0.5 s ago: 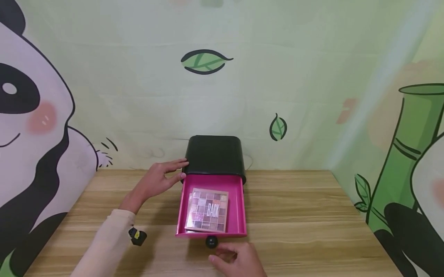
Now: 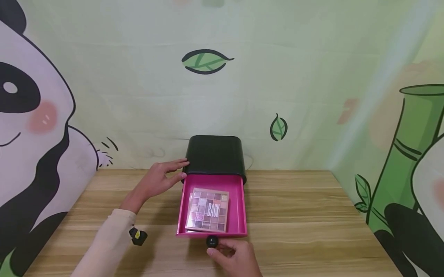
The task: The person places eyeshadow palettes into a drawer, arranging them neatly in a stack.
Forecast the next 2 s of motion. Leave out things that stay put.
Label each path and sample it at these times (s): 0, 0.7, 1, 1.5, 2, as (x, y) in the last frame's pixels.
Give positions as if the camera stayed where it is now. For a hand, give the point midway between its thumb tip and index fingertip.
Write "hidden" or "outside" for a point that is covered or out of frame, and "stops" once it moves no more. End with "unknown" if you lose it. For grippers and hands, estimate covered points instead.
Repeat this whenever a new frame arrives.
pink drawer with black knob: (212, 209) (212, 206) (213, 202) (213, 194) (214, 187)
right hand: (207, 239) (207, 233) (209, 224) (209, 208) (210, 197)

